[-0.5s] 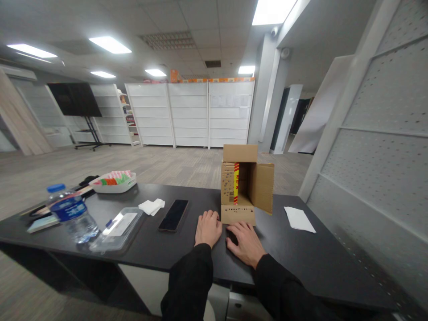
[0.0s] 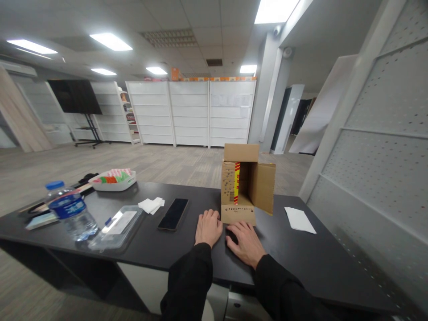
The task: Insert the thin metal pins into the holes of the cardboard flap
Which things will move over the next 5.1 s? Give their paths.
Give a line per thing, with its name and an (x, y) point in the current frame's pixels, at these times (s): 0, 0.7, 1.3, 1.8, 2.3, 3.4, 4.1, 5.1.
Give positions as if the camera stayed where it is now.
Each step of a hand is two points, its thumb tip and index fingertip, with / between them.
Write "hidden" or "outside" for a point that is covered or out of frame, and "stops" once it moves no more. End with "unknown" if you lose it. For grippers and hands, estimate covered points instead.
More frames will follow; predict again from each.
right hand: (229, 236)/(226, 232) (229, 235)/(226, 232) (232, 228)/(228, 229) (236, 208)/(232, 210) (234, 207)/(230, 208) (232, 210)/(230, 211) (232, 239)/(230, 230) (232, 240)/(229, 232)

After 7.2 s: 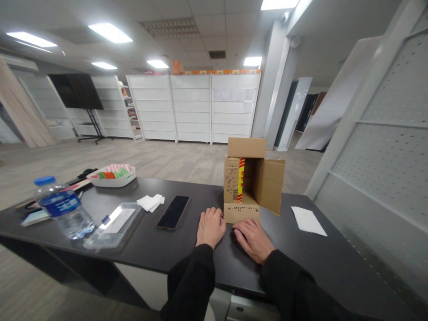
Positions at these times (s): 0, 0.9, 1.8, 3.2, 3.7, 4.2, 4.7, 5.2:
right hand: (237, 231)/(232, 232) (242, 203)/(238, 206) (239, 209)/(236, 209) (237, 244)/(234, 233) (236, 243)/(234, 233) stops

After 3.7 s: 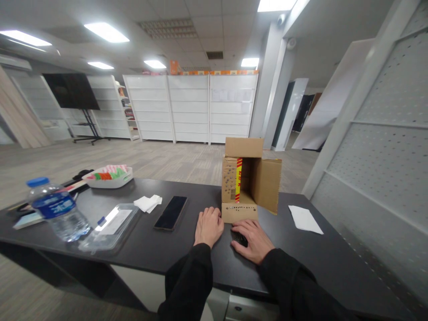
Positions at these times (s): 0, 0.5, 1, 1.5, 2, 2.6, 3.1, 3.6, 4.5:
thin metal pin: hidden hidden hidden hidden hidden (239, 214) (238, 202) (234, 206) hidden
right hand: (234, 242)/(231, 233) (235, 242)/(232, 234) (236, 242)/(232, 234) (236, 240)/(232, 233) (237, 233)/(233, 232) (242, 213)/(239, 217) (240, 200)/(237, 205) (236, 207)/(234, 208) (239, 239)/(235, 232)

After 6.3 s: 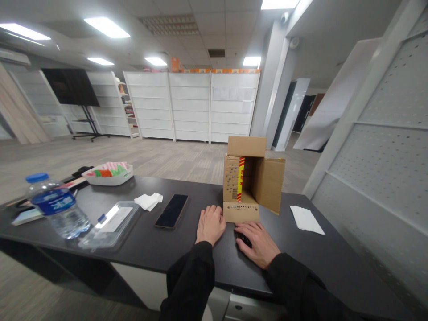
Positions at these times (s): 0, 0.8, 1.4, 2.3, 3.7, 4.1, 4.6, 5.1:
thin metal pin: hidden (240, 225) (241, 203) (237, 202) hidden hidden hidden hidden
right hand: (239, 239)/(234, 232) (244, 226)/(238, 228) (245, 202)/(242, 207) (239, 204)/(237, 205) (241, 243)/(235, 231) stops

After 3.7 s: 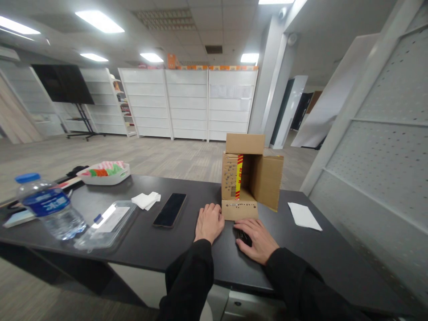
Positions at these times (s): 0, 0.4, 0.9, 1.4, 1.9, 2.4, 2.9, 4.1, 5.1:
thin metal pin: hidden hidden hidden hidden hidden hidden hidden (235, 215) (239, 202)
left hand: (219, 215)/(220, 215) (219, 214)/(220, 215) (219, 214)/(220, 215) (219, 214)/(221, 215) (219, 213)/(220, 214) (219, 213)/(220, 214) (219, 213)/(220, 214) (219, 212)/(220, 214) (220, 203)/(222, 203)
right hand: (240, 240)/(234, 229) (239, 239)/(234, 229) (239, 239)/(233, 229) (239, 238)/(233, 229) (239, 238)/(233, 228) (239, 237)/(234, 229) (241, 237)/(234, 231) (238, 216)/(235, 220) (245, 199)/(240, 202)

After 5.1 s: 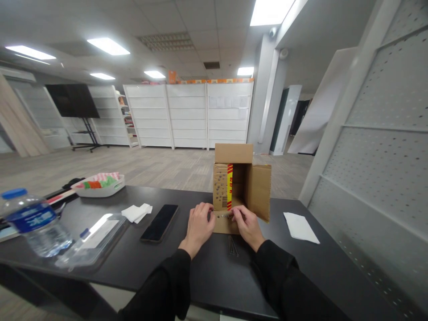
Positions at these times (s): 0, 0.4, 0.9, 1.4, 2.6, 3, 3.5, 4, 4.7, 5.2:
left hand: (210, 215)/(213, 214) (213, 205)/(216, 201) (210, 207)/(212, 203) (210, 207)/(212, 205) (210, 207)/(212, 205) (205, 202)/(203, 197) (204, 199)/(197, 196) (202, 199)/(195, 197) stops
right hand: (235, 210)/(231, 213) (233, 210)/(229, 213) (232, 210)/(230, 213) (232, 210)/(229, 214) (230, 213)/(227, 217) (229, 214)/(227, 217) (230, 215)/(228, 217) (230, 215)/(228, 217) (230, 216)/(229, 217) (228, 228)/(231, 230)

